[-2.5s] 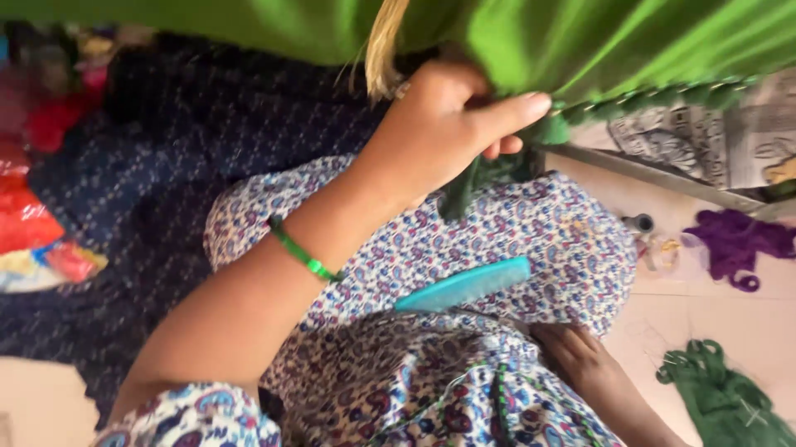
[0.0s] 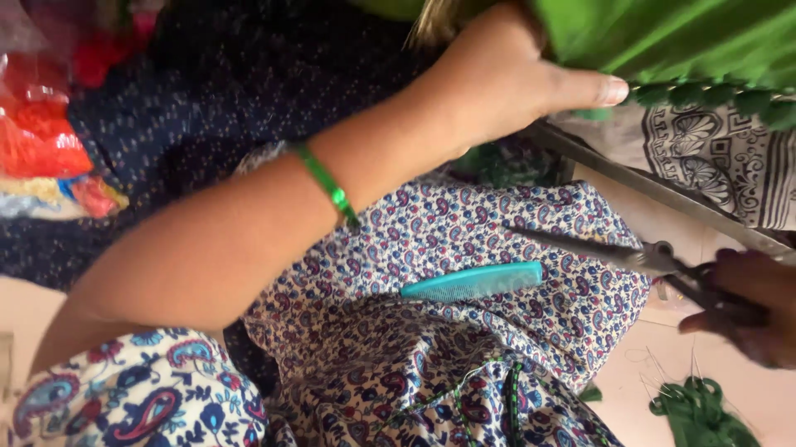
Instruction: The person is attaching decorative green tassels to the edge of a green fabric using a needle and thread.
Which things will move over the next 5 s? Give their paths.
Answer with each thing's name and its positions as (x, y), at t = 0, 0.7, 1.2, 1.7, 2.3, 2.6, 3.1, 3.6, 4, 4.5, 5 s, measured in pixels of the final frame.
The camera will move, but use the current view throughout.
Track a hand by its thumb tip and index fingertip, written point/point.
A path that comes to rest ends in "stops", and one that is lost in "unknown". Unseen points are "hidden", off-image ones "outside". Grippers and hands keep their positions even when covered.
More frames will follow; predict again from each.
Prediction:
black-handled metal scissors: (653, 258) (549, 310) stops
green silk fabric: (647, 37) outside outside outside outside outside outside outside outside outside outside
short dark green thread bunch: hidden (539, 144) (556, 115) (558, 163) (571, 120) hidden hidden hidden hidden hidden hidden
single gold thread strand: hidden hidden hidden hidden hidden hidden hidden outside (398, 22) (431, 63) (436, 90)
left hand: (614, 99)/(608, 64) (605, 65)/(602, 83) (560, 128)/(554, 116) (581, 123)/(579, 141) (602, 124)/(588, 118) (546, 102)/(540, 101) (571, 111)/(560, 114) (578, 122)/(583, 120) (566, 104)/(562, 87) (575, 43)/(559, 2) (570, 32)/outside
right hand: (680, 324)/(708, 292) (605, 333)/(596, 298) (591, 81)/(570, 70) (570, 155)/(543, 162) (701, 200)/(701, 190) (627, 41)/(650, 6) outside outside (419, 54)/(395, 5) (413, 142)/(395, 124) (429, 47)/(409, 19)

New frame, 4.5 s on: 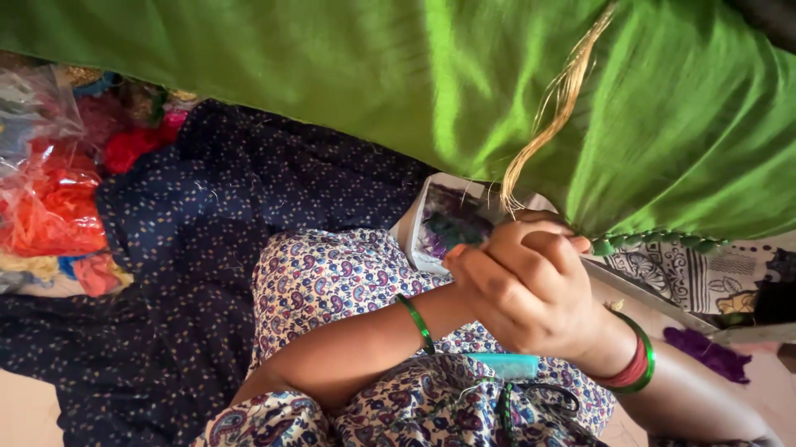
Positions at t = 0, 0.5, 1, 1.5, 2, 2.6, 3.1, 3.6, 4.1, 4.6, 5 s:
green silk fabric: (429, 77) (421, 75) (432, 77) (476, 90) (484, 102) (484, 114) (492, 125) (493, 123) (491, 96) (492, 89) (491, 96)
short dark green thread bunch: hidden hidden hidden (561, 266) (573, 257) (577, 273) (576, 271) hidden hidden hidden (553, 259)
single gold thread strand: (488, 211) (487, 228) (487, 244) (508, 188) (598, 222) (573, 288) (593, 250) (593, 251) (571, 235) (565, 211) (559, 248)
left hand: (577, 191)/(566, 164) (573, 183)/(569, 148) (585, 249)/(580, 242) (566, 241)/(577, 250) (565, 234)/(575, 247) (576, 252)/(585, 259) (581, 253)/(586, 262) (565, 241)/(564, 247) (559, 249)/(555, 253) (561, 238)/(573, 219) (543, 248)/(546, 242)
right hand: (467, 262)/(460, 253) (483, 197)/(475, 182) (499, 333)/(476, 302) (611, 320)/(608, 316) unknown

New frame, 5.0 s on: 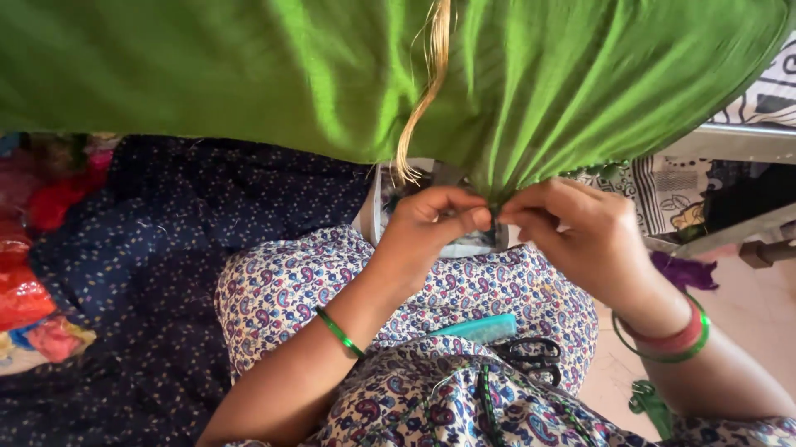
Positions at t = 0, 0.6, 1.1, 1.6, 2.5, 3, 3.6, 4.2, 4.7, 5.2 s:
short dark green thread bunch: (493, 226) (444, 222) (456, 249) (441, 220) (458, 221) (444, 215) (475, 233) (471, 226) (466, 221) hidden
single gold thread strand: (495, 214) (494, 212) (493, 211) (492, 208) (491, 202) (486, 201) (486, 199) (485, 198) (491, 196) (497, 195)
left hand: (483, 217)/(486, 209) (476, 210)/(476, 201) (480, 218)/(487, 209) (480, 214)/(474, 206) (490, 214)/(474, 205) (481, 209)/(471, 201) (486, 204)/(490, 209) (472, 201)/(466, 200) (499, 220)/(493, 211) (484, 211)/(485, 206)
right hand: (514, 220)/(512, 202) (498, 187)/(477, 177) (513, 215)/(513, 202) (505, 194)/(481, 184) (503, 203)/(497, 200) (499, 205)/(495, 205) (498, 208)/(497, 206) (499, 210)/(501, 205) (513, 206)/(521, 199) (525, 196)/(518, 181)

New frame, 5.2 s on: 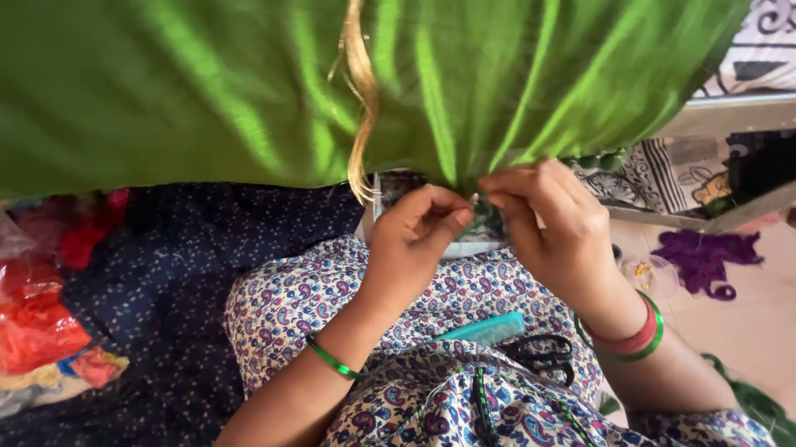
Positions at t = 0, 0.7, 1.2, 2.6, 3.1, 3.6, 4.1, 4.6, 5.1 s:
green silk fabric: (354, 92) (357, 92) (355, 93) (368, 103) (371, 99) (368, 100) (356, 97) (359, 94) (377, 94)
short dark green thread bunch: hidden hidden hidden (464, 236) (467, 228) (464, 234) (462, 241) (448, 228) (483, 247)
single gold thread strand: (474, 199) hidden hidden (470, 212) (469, 205) (492, 203) (497, 207) (501, 211) (505, 215)
left hand: (466, 215)/(466, 209) (469, 222)/(468, 218) (467, 227)/(464, 222) (456, 211)/(450, 211) (447, 210)/(444, 215) (480, 216)/(490, 201) (462, 209)/(456, 208) (474, 228)/(467, 222) (469, 210)/(469, 210)
right hand: (499, 199)/(488, 185) (492, 215)/(485, 203) (493, 209)/(491, 203) (507, 223)/(486, 211) (508, 215)/(498, 200) (518, 215)/(507, 204) (479, 205)/(483, 184) (499, 217)/(496, 208) (531, 220)/(537, 218)

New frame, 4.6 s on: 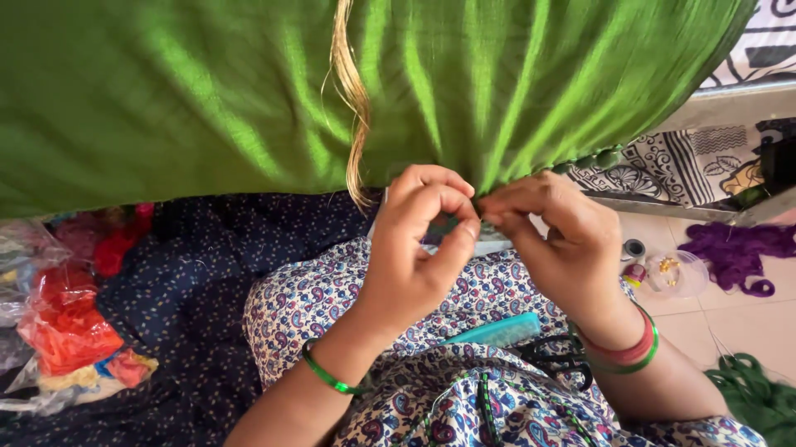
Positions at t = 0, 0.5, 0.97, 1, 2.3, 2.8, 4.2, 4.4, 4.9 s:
black-handled metal scissors: (547, 354) (547, 354) (547, 354) (547, 354) (597, 371) (553, 291) (564, 197) (544, 191) (533, 193)
green silk fabric: (351, 96) (373, 93) (365, 96) (364, 96) (373, 130) (351, 121) (356, 103) stops
short dark green thread bunch: (445, 225) (483, 243) (467, 235) (465, 236) (461, 196) (452, 201) (456, 181) (463, 185) (461, 186)
single gold thread strand: (499, 207) (504, 211) (476, 208) (475, 208) (456, 183) (447, 191) hidden hidden hidden
left hand: (470, 224)/(463, 219) (465, 206)/(465, 207) (447, 193)/(442, 200) (448, 203)/(443, 209) (447, 200)/(444, 199) (429, 202)/(429, 203) (463, 188)/(473, 190) (466, 193)/(476, 194) (465, 194)/(473, 198)
right hand: (498, 213)/(493, 204) (532, 214)/(538, 212) (515, 214)/(524, 214) (511, 218)/(519, 218) (641, 418)/(632, 391) (626, 363)/(597, 344) (605, 275)/(652, 229) (585, 273)/(632, 221) (568, 273)/(620, 230)

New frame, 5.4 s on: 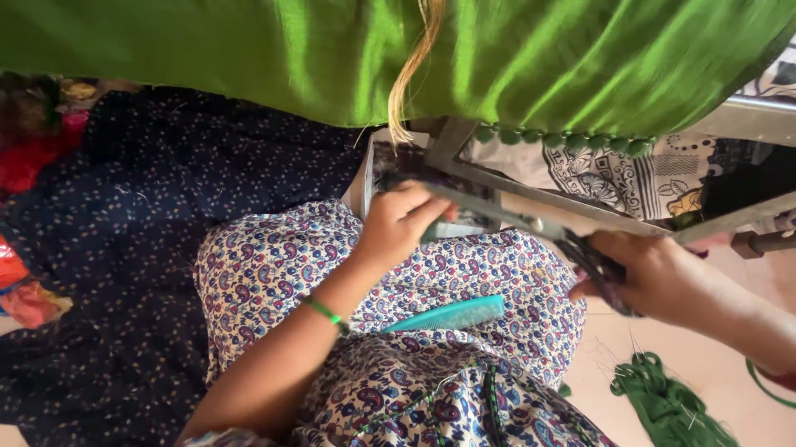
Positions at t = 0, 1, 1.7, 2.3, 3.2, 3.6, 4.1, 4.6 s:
black-handled metal scissors: (537, 226) hidden hidden (534, 346) stops
green silk fabric: (392, 60) (392, 60) (392, 60) (392, 60) (393, 57) (419, 54) stops
short dark green thread bunch: (430, 227) (328, 281) (443, 234) (509, 233) (595, 249) (618, 271) (608, 270) (594, 270)
left hand: (443, 204)/(450, 206) (306, 269)/(323, 275) (429, 208)/(440, 212) (499, 264)/(496, 201) (505, 166)/(518, 169) (489, 159)/(515, 160) (480, 149)/(525, 154) (490, 161)/(499, 154)
right hand: (568, 298)/(592, 267) (375, 284)/(367, 268) (459, 245)/(449, 231) (511, 234)/(512, 225) (703, 232)/(706, 244) (685, 236)/(699, 241) (668, 239)/(674, 243) (643, 243)/(647, 245)

